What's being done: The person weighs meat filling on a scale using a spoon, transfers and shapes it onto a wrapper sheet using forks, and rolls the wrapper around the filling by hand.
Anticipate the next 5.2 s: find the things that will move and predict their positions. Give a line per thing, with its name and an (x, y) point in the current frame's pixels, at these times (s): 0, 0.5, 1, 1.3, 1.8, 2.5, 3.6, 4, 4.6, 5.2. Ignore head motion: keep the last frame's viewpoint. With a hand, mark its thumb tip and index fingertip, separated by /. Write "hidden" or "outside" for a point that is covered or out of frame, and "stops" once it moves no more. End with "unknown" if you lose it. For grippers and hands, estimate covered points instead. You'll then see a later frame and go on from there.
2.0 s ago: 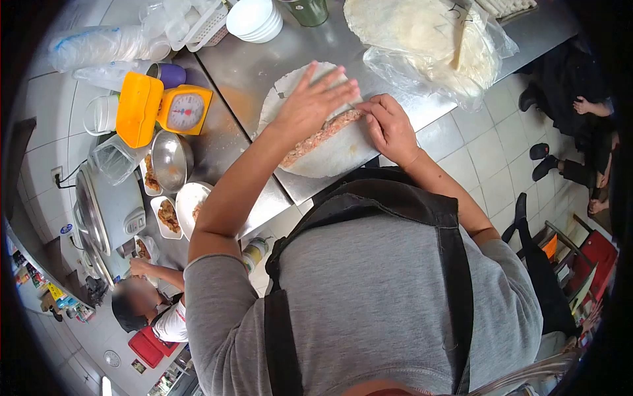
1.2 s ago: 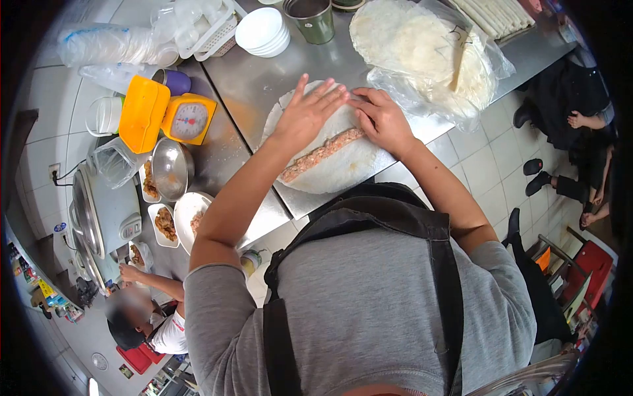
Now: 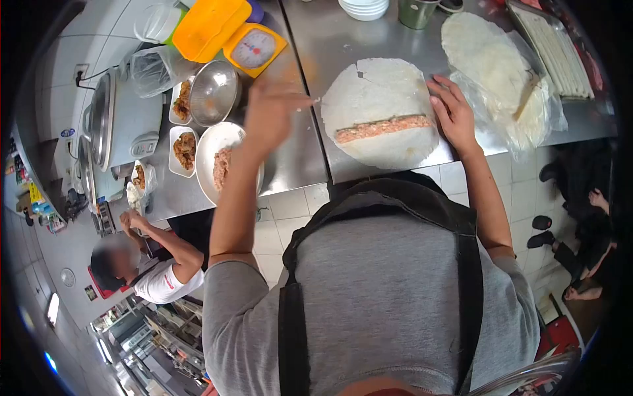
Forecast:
left hand: (283, 112)/(308, 101) (313, 114)/(347, 92) (329, 105)/(324, 102) (327, 101)/(320, 96) (332, 115)/(326, 107) (336, 128)/(338, 109) (330, 96)/(336, 97) (316, 101)/(330, 98) (313, 121)/(343, 104) (205, 101)/(211, 86)
right hand: (433, 97)/(429, 83) (433, 99)/(430, 86) (421, 135)/(418, 120) (407, 154)/(401, 141) (385, 167)/(377, 158) (349, 170)/(337, 152) (346, 158)/(334, 142) (344, 155)/(334, 142) (345, 152)/(336, 141) (457, 135)/(451, 120)

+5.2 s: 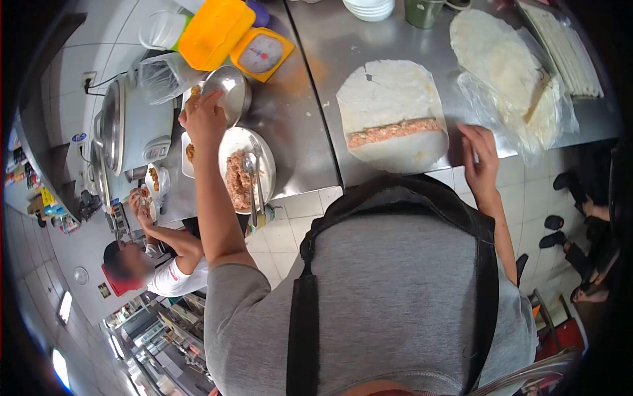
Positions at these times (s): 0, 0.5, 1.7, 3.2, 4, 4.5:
left hand: (215, 108)/(220, 93) (270, 92)/(275, 80) (426, 106)/(414, 72) (354, 133)/(358, 117) (363, 168)/(369, 159) (364, 153)/(365, 148)
right hand: (467, 139)/(460, 125) (476, 128)/(473, 116) (475, 130)/(472, 119) (459, 144)/(455, 132) (448, 161)/(441, 148) (440, 155)/(434, 145)

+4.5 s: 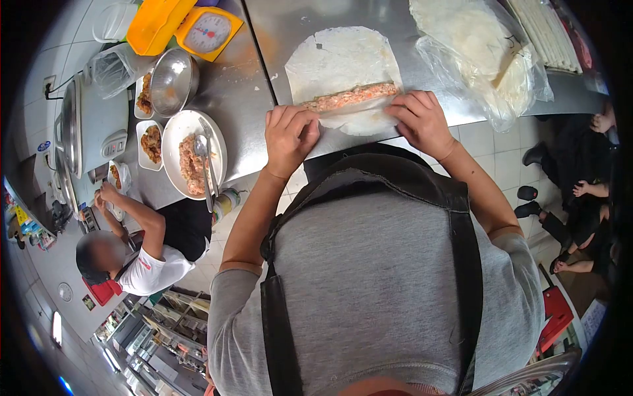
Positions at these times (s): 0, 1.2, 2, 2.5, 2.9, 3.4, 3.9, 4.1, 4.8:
left hand: (315, 123)/(315, 118) (304, 97)/(302, 95) (300, 87)/(310, 86) (300, 88)/(310, 88) stops
right hand: (399, 121)/(391, 110) (396, 75)/(394, 71) (391, 66)/(384, 66) (383, 86)/(375, 62) (382, 86)/(375, 55) (377, 89)/(359, 60) (361, 92)/(339, 64) (356, 94)/(333, 65) (341, 98)/(314, 71)

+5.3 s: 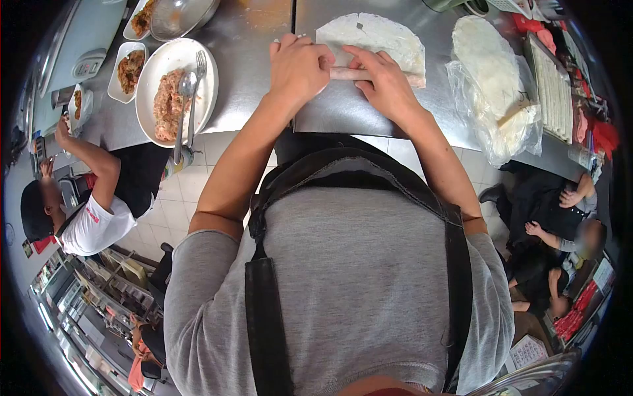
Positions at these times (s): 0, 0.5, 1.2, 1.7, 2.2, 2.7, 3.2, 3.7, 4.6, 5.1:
left hand: (323, 63)/(328, 61) (347, 83)/(357, 64) (363, 85)/(376, 59) (383, 84)/(392, 62) (347, 84)/(358, 60) (376, 89)/(390, 61) (336, 86)/(351, 54) (344, 82)/(355, 50) (365, 77)/(385, 47) (368, 78)/(391, 46)
right hand: (361, 85)/(343, 50) (398, 88)/(390, 52) (390, 88)/(380, 49) (394, 88)/(390, 43) (408, 94)/(405, 50) (391, 89)/(384, 45) (412, 93)/(409, 54) (415, 92)/(413, 77) (394, 81)/(390, 61) (395, 80)/(389, 60)

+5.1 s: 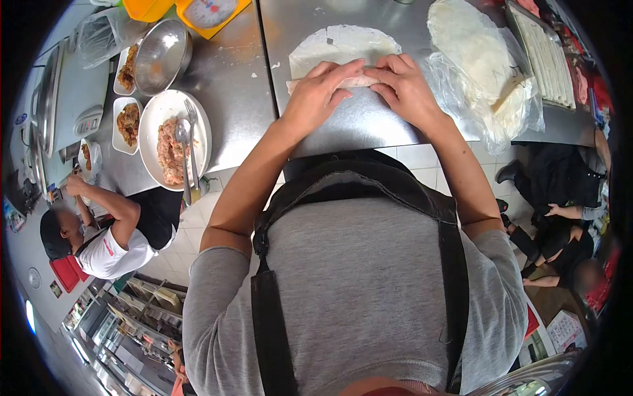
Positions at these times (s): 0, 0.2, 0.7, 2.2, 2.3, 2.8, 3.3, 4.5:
white wrapper sheet with meat filling: (350, 69) (350, 67) (352, 61) (342, 53) (340, 51) (341, 41) (342, 30) (331, 36)
left hand: (348, 94)/(361, 58) (348, 90)/(359, 53) (350, 81)/(359, 35) (314, 64)/(301, 22) (311, 62)/(299, 22) (328, 47)/(326, 9) (333, 41)/(334, 4) (319, 21)/(313, 5)
right hand: (376, 88)/(365, 71) (376, 89)/(367, 67) (375, 78)/(367, 66) (369, 45)/(371, 41) (368, 43)/(370, 41) (359, 43)/(356, 34) (357, 35)/(348, 24) (327, 53)/(312, 34)

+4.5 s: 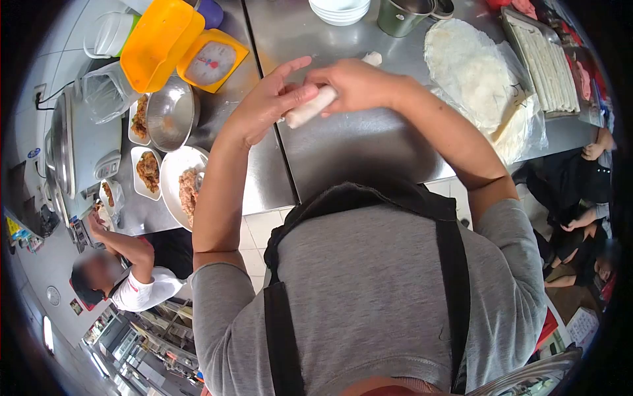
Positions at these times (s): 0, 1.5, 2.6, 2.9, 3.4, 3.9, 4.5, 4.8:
white wrapper sheet with meat filling: (328, 94) (334, 109) (339, 139) (310, 163) (277, 192) (280, 188) (343, 137) (368, 178)
left hand: (314, 86)/(307, 60) (336, 113)/(330, 98) (328, 169)/(330, 146) (309, 198)/(305, 178) (279, 224)/(275, 212) (213, 197)/(203, 174) (337, 156)/(328, 124) (323, 179)/(342, 144)
right hand: (326, 111)/(310, 91) (300, 116)/(306, 102) (296, 146)/(313, 133) (273, 168)/(298, 156) (249, 191)/(274, 193) (240, 193)/(263, 193) (411, 100)/(367, 112) (464, 169)/(343, 139)

